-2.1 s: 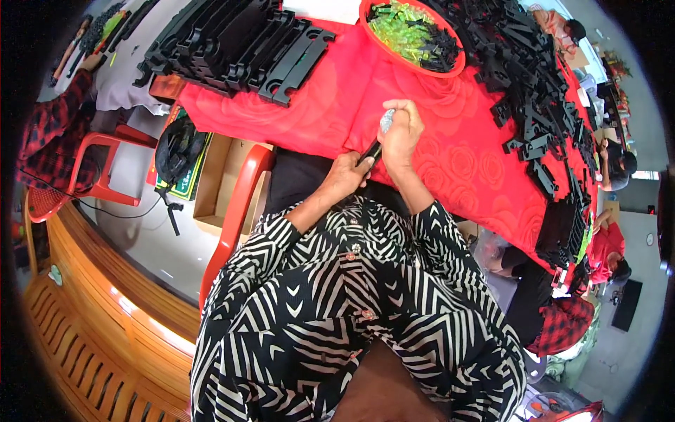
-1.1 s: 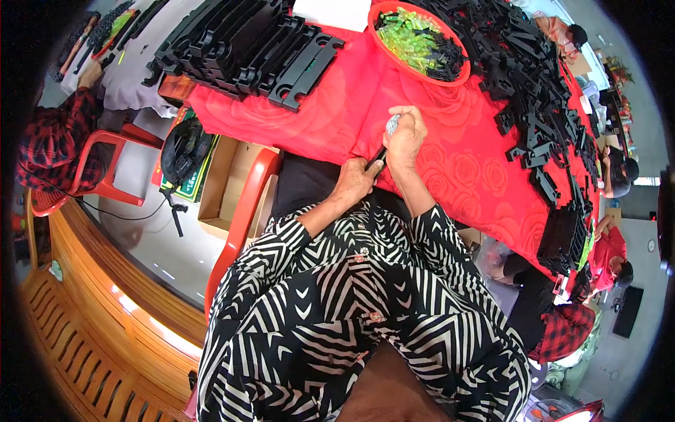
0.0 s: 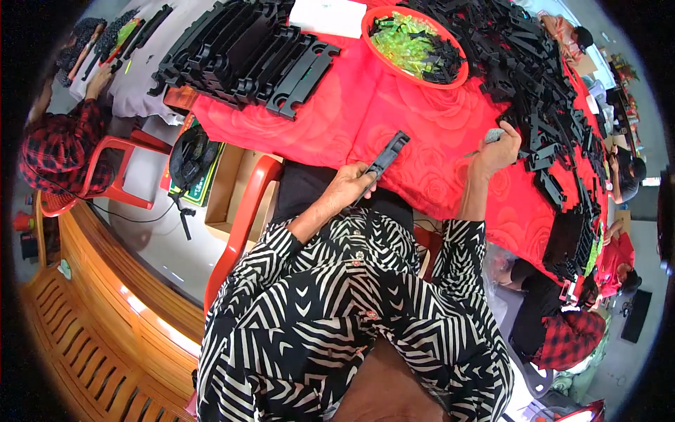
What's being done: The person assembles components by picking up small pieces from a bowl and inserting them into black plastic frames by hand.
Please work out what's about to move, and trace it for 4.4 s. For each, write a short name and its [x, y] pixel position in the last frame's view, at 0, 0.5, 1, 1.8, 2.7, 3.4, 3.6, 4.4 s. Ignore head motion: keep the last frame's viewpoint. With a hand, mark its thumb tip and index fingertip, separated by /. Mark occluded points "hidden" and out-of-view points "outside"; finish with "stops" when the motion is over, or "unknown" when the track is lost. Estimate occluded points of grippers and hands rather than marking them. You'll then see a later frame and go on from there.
black plastic level frame: [384, 160] [391, 164] [336, 138] [153, 89] [193, 35] hidden hidden hidden
thin wooden stick: [472, 154] [469, 144] [465, 133] stops
left hand: [374, 174]/[374, 181] [383, 174]/[378, 189] [332, 129]/[347, 155] [152, 87]/[157, 91] [189, 34]/[181, 40] [139, 74]/[160, 68] [147, 70]/[165, 67] [149, 66]/[159, 63]
right hand: [505, 135]/[501, 123] [494, 122]/[499, 116] [400, 152]/[399, 140] [344, 182]/[339, 176] [365, 171]/[359, 165] [359, 170]/[355, 164] [358, 170]/[354, 164] [354, 173]/[352, 166]

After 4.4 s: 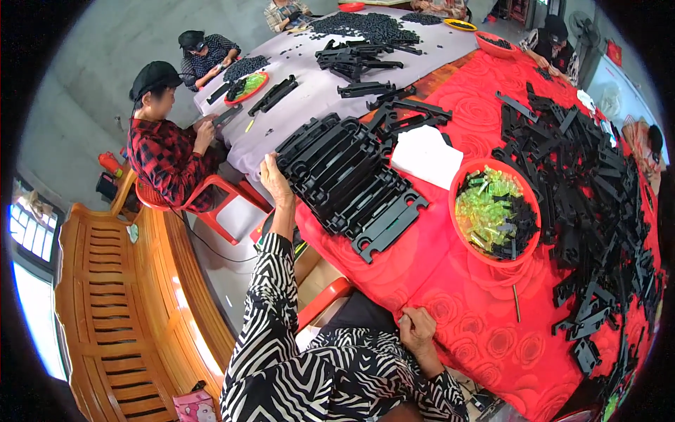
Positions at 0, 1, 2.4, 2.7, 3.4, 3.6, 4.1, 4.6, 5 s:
black plastic level frame: hidden hidden [438, 253] [417, 255] [416, 264] [419, 265] [416, 262] [414, 261] [412, 269]
small green bubble vial: hidden hidden hidden hidden hidden hidden hidden [478, 220] [415, 268]
left hand: [267, 156]/[277, 153] [404, 272]/[388, 277] [425, 279]/[433, 269] [415, 272]/[428, 265] [407, 285]/[406, 274] [410, 287]/[408, 275] [406, 284]/[406, 275] [407, 277]/[410, 261] [405, 286]/[409, 271]
right hand: [407, 316]/[407, 310] [428, 316]/[429, 309] [445, 303]/[462, 291] [413, 303]/[432, 291] [492, 257]/[494, 251] [491, 224]/[492, 221] [474, 228]/[471, 219] [478, 219]/[478, 218] [420, 262]/[427, 257]

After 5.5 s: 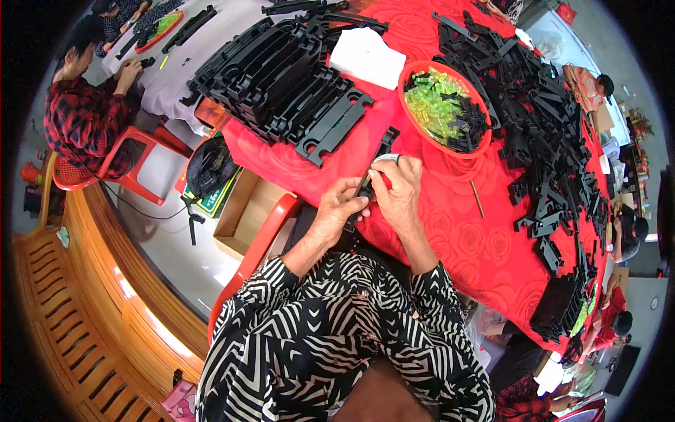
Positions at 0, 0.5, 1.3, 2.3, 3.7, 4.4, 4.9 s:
black plastic level frame: [370, 179] [375, 183] [404, 218] [393, 222] [424, 223] [431, 223] [438, 228]
small green bubble vial: hidden hidden [399, 219] hidden [415, 226] [422, 226] [428, 232]
left hand: [365, 199]/[365, 183] [369, 206]/[369, 193] [394, 231]/[394, 234] [385, 230]/[381, 225] [395, 235]/[394, 220] [391, 259]/[422, 227] [392, 264]/[423, 233]
right hand: [374, 173]/[377, 169] [379, 191]/[384, 181] [452, 177]/[434, 171] [423, 181]/[407, 187] [475, 187]/[458, 189] [478, 187]/[467, 186] [489, 193]/[473, 193]

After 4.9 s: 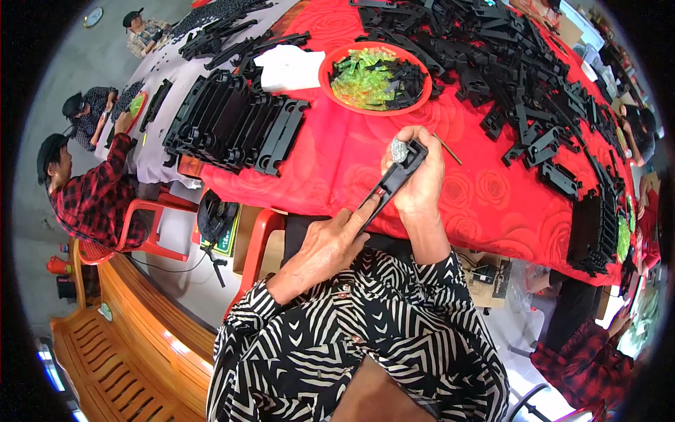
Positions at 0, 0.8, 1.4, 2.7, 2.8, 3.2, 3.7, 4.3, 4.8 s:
black plastic level frame: [387, 187] [386, 189] [394, 193] [331, 201] [329, 200] [320, 202] [346, 210] [377, 193] [391, 209]
small green bubble vial: [379, 194] [384, 195] [389, 195] [338, 210] [336, 209] [327, 204] [353, 217] [382, 194] [387, 224]
left hand: [361, 239]/[373, 197] [367, 236]/[378, 192] [371, 237]/[379, 204] [323, 204]/[350, 210] [323, 204]/[349, 209] [321, 206]/[331, 216] [343, 210]/[352, 234] [322, 192]/[378, 196] [355, 247]/[389, 218]
right hand: [427, 131]/[408, 138] [426, 129]/[408, 135] [444, 133]/[425, 136] [423, 129]/[409, 126] [420, 129]/[408, 126] [414, 130]/[404, 129] [398, 134]/[368, 122] [426, 123]/[409, 118] [442, 147]/[429, 128]

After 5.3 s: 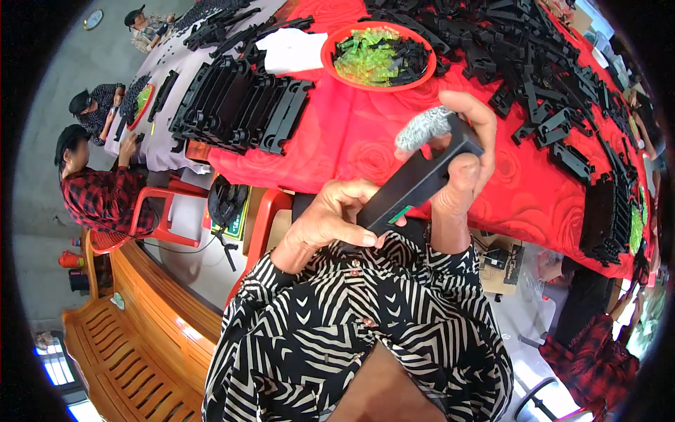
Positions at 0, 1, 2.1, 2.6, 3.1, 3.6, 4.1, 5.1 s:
black plastic level frame: [418, 181] [373, 188] [351, 180] [350, 179] [352, 180] [329, 169] [317, 164] [299, 159]
small green bubble vial: [401, 214] hidden [350, 181] [349, 180] [352, 181] [335, 172] [315, 161] [300, 168]
small black plastic strip: hidden hidden hidden hidden hidden [372, 83] [344, 149] [337, 172]
left hand: [376, 242]/[393, 209] [357, 192]/[373, 188] [339, 175]/[353, 181] [337, 174]/[355, 177] [341, 176]/[355, 182] [319, 166]/[337, 165] [324, 162]/[333, 163] [326, 176]/[314, 162]
right hand: [462, 155]/[447, 99] [410, 108]/[380, 115] [419, 87]/[416, 82] [405, 60]/[404, 54] [381, 52]/[378, 46] [374, 71]/[374, 79] [360, 146]/[354, 139] [346, 162]/[345, 168]

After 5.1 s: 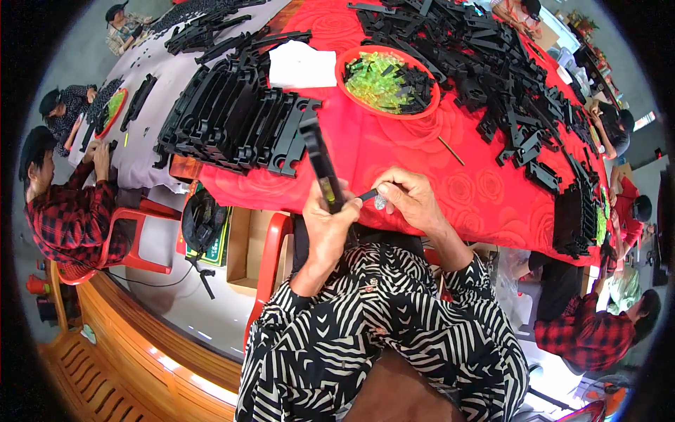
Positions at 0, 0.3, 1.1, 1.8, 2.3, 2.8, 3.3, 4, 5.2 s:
black plastic level frame: [327, 181] [338, 190] [342, 197] [323, 190] [341, 195] [360, 192] [386, 190] [387, 194] [390, 196]
small green bubble vial: [328, 191] hidden hidden [324, 195] [343, 202] [358, 195] [382, 196] hidden hidden
small black plastic strip: [368, 195] [366, 197] [366, 205] [360, 202] [379, 214] [391, 198] [415, 190] [383, 202] hidden
left hand: [357, 200]/[343, 185] [353, 201]/[353, 188] [354, 203]/[354, 196] [347, 199]/[340, 189] [371, 213]/[360, 200] [380, 214]/[370, 193] [388, 214]/[384, 190] [381, 215]/[390, 207] [384, 215]/[389, 207]
right hand: [380, 186]/[375, 191] [387, 186]/[374, 194] [377, 206]/[389, 206] [459, 163]/[459, 171] [390, 210]/[386, 206] [408, 193]/[405, 196] [429, 185]/[427, 185] [395, 191]/[396, 194] [392, 189]/[395, 190]

